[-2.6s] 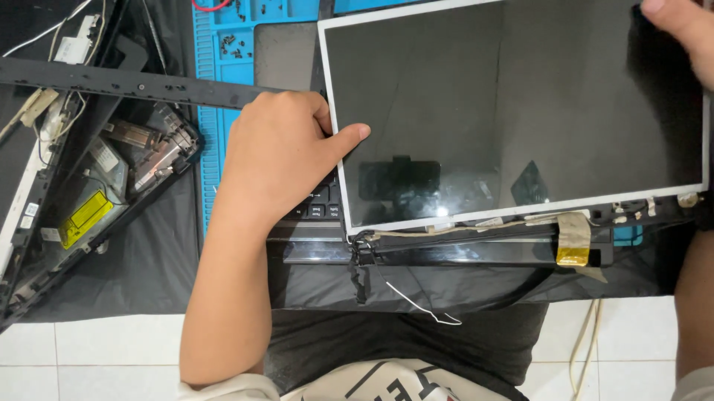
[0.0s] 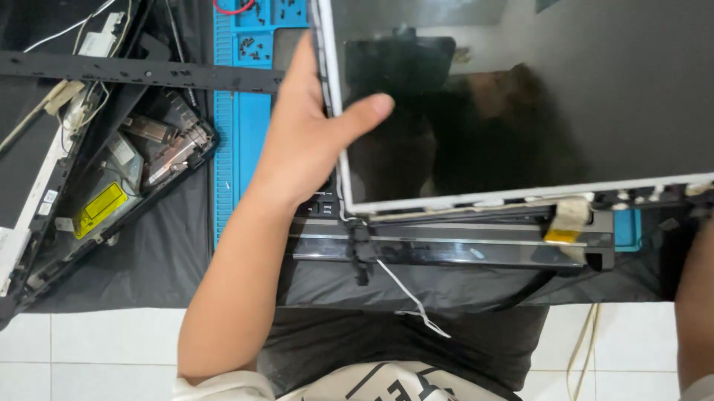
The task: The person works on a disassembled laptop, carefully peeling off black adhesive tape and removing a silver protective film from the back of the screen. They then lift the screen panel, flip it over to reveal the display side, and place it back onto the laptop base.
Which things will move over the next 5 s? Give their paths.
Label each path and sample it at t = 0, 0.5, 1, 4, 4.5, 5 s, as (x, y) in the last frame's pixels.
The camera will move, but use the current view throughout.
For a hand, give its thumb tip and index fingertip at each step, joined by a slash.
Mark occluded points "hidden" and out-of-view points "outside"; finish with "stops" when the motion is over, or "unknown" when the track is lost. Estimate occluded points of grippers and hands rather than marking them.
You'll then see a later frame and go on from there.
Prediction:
silver-edged laptop screen panel: (541, 72) (496, 70) (494, 74) (501, 123) (489, 133) (496, 143)
black laptop lid with hinges and cables: (541, 87) (498, 82) (498, 86) (501, 134) (490, 143) (497, 152)
left hand: (381, 99)/(353, 12) (352, 77)/(337, 23) (360, 83)/(338, 24) (400, 315)/(382, 245) (412, 294)/(375, 251) (405, 304)/(383, 248)

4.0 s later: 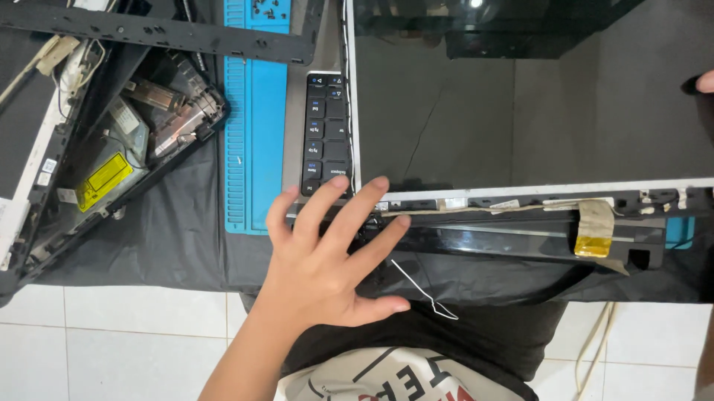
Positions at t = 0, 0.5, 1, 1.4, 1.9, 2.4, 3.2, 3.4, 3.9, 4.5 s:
silver-edged laptop screen panel: (547, 80) (528, 91) (531, 100) stops
black laptop lid with hinges and cables: (547, 94) (529, 104) (532, 111) stops
left hand: (416, 296)/(398, 219) (428, 272)/(389, 224) (419, 282)/(398, 222) (413, 284)/(393, 219) (411, 263)/(398, 228) (422, 287)/(410, 220) (487, 287)/(463, 224) (491, 285)/(464, 221) (483, 279)/(465, 215) (503, 273)/(483, 215)

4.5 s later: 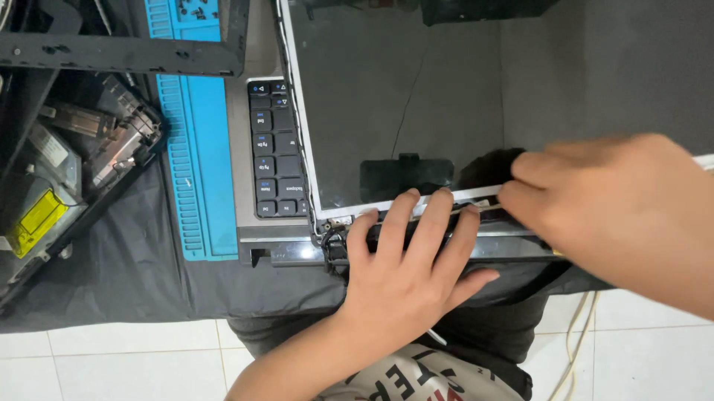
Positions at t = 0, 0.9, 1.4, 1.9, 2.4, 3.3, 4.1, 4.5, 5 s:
thin white antenna wire: (436, 336) (436, 336) (436, 336) (428, 281) (413, 277) (412, 311) (416, 282) (427, 267) (415, 282)
left hand: (489, 267)/(465, 209) (530, 280)/(548, 205) (463, 355)/(492, 332) (396, 322)/(391, 303) (356, 252)/(334, 227) (386, 282)/(377, 269) (403, 300)/(388, 250) (419, 302)/(404, 262) (382, 259)/(361, 208)
right hand: (545, 220)/(529, 203) (650, 147)/(649, 132) (490, 330)/(488, 333) (408, 313)/(432, 305) (401, 295)/(417, 268) (398, 282)/(380, 242) (404, 271)/(376, 229) (388, 246)/(384, 222) (403, 241)/(392, 224)

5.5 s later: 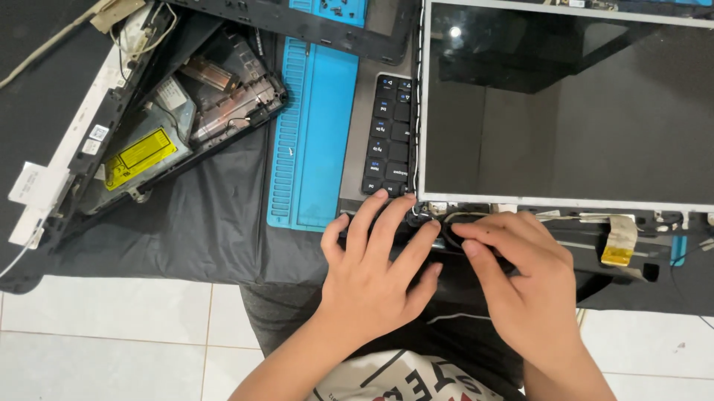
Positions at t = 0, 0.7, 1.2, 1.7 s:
thin white antenna wire: (466, 287) (458, 271) (459, 282) hidden
left hand: (435, 264)/(434, 223) (432, 261)/(432, 227) (422, 257)/(433, 224) (433, 256)/(429, 219)
right hand: (468, 246)/(460, 229) (461, 250)/(459, 240) (456, 248)/(454, 229) (440, 254)/(446, 225)

